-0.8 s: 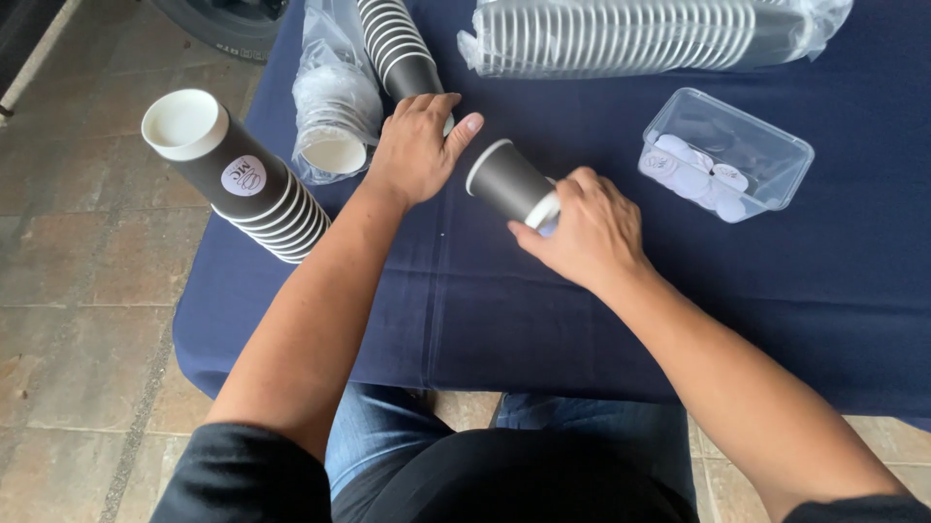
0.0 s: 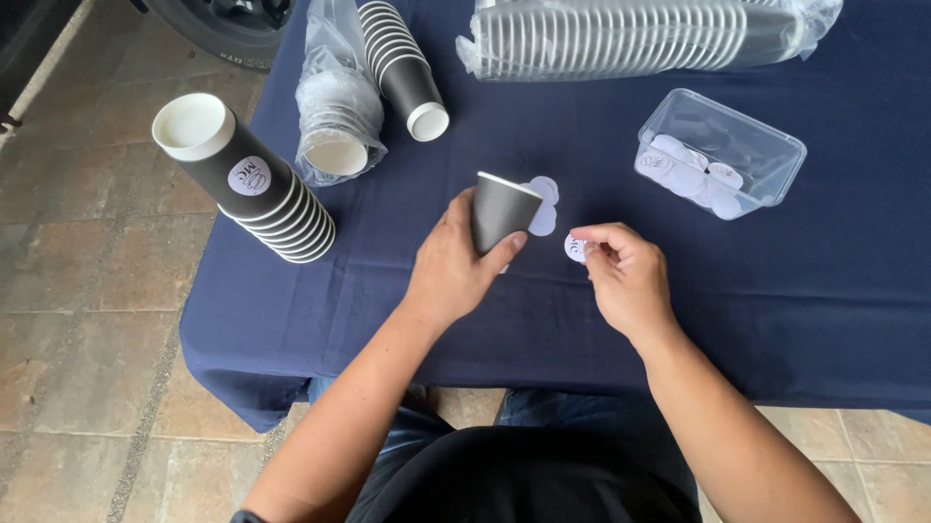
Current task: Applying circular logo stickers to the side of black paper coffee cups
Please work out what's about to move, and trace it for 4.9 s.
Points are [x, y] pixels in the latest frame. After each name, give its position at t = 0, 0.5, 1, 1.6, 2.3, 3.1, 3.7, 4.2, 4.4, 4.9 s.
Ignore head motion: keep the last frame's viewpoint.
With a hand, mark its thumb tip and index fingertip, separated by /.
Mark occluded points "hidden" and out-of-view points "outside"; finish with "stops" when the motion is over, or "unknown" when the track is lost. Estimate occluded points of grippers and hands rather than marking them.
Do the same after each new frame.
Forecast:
black paper cup: [502, 218] [476, 202] [469, 207] stops
round white logo sticker: [577, 247] [573, 241] [556, 279] [553, 279] stops
left hand: [527, 231]/[477, 196] [493, 207]/[438, 186] [541, 273]/[540, 277] [536, 287]/[544, 288] [553, 301]/[553, 293] [555, 300]/[554, 293] [555, 299]/[554, 292] [554, 303]/[554, 293] stops
right hand: [590, 245]/[573, 234] [576, 243]/[577, 221] [556, 276]/[551, 252] [554, 279]/[553, 265] [551, 290]/[544, 278] stops

